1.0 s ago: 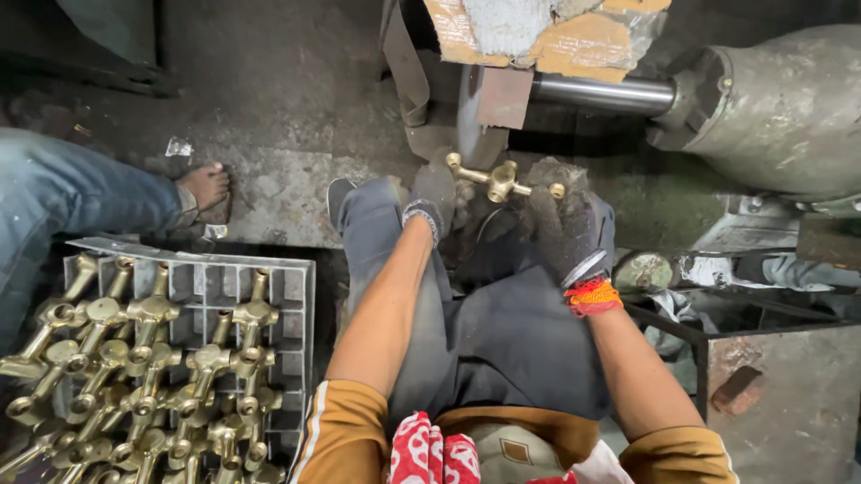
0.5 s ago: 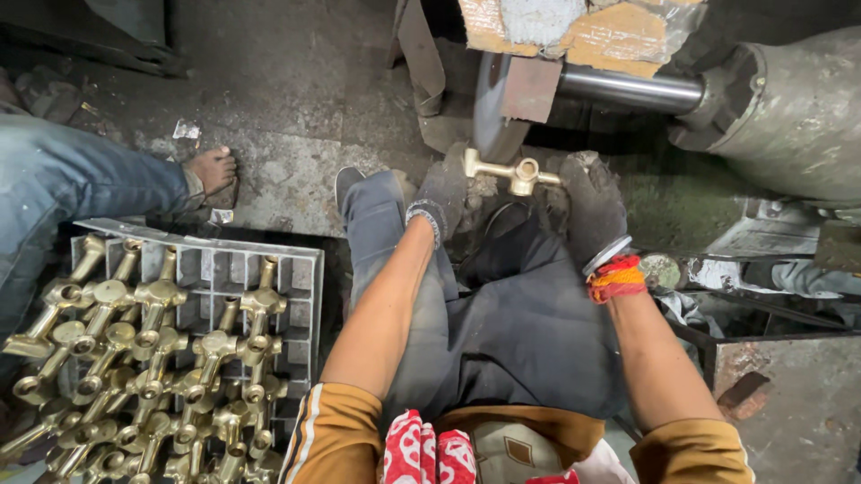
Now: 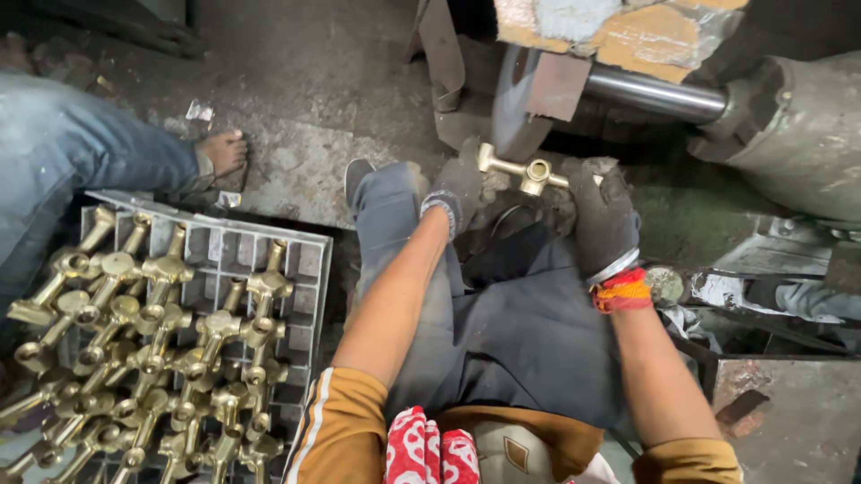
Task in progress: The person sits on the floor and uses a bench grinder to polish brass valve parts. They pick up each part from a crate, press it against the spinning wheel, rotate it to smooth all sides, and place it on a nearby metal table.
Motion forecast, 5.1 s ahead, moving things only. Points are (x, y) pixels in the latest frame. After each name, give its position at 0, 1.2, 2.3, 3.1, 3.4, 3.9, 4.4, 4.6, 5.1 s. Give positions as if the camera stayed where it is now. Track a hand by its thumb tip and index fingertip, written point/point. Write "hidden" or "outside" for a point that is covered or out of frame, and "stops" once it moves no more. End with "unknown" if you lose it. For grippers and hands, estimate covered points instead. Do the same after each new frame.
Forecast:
brass valve part: (535, 175) (545, 175) (529, 243) (516, 185) (508, 180) (509, 176) (521, 184) (526, 199) (600, 259)
reddish-brown polishing compound bar: (743, 413) hidden hidden (800, 280) (539, 208) (525, 182) hidden hidden hidden
left hand: (472, 135)/(493, 172) (478, 153)/(495, 185) (498, 202)/(495, 215) (467, 151)/(471, 181) (462, 155)/(468, 180) (455, 168)/(453, 159) (474, 151)/(485, 182) (485, 163)/(495, 188) (535, 230)/(558, 200)
right hand: (566, 191)/(569, 171) (568, 201)/(582, 170) (759, 360)/(795, 386) (778, 282)/(772, 248) (524, 230)/(523, 191) (512, 194)/(523, 190) (639, 212)/(645, 191) (751, 280)/(746, 284) (780, 365)/(831, 376)

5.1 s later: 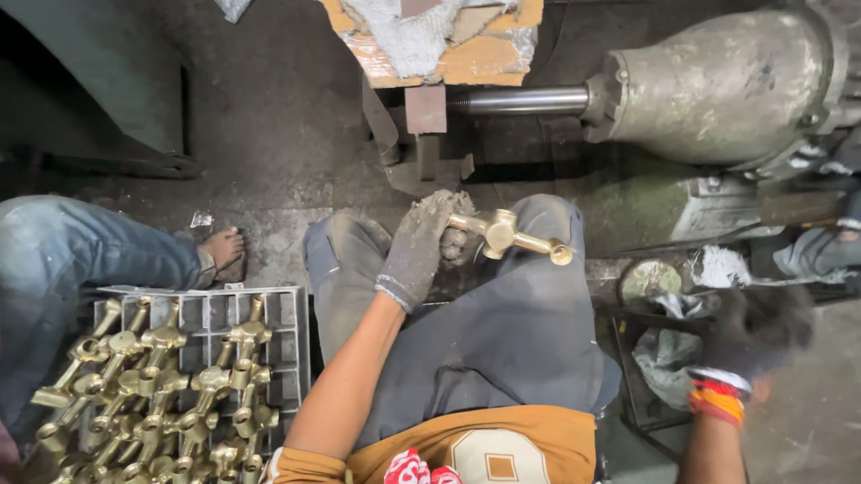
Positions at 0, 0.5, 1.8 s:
brass valve part: (500, 234) (516, 245) (465, 248)
left hand: (438, 224)/(451, 196) (386, 231)/(406, 229) (398, 221)/(414, 214)
right hand: (723, 297)/(770, 293) (528, 268)/(525, 253) (495, 261)/(494, 246)

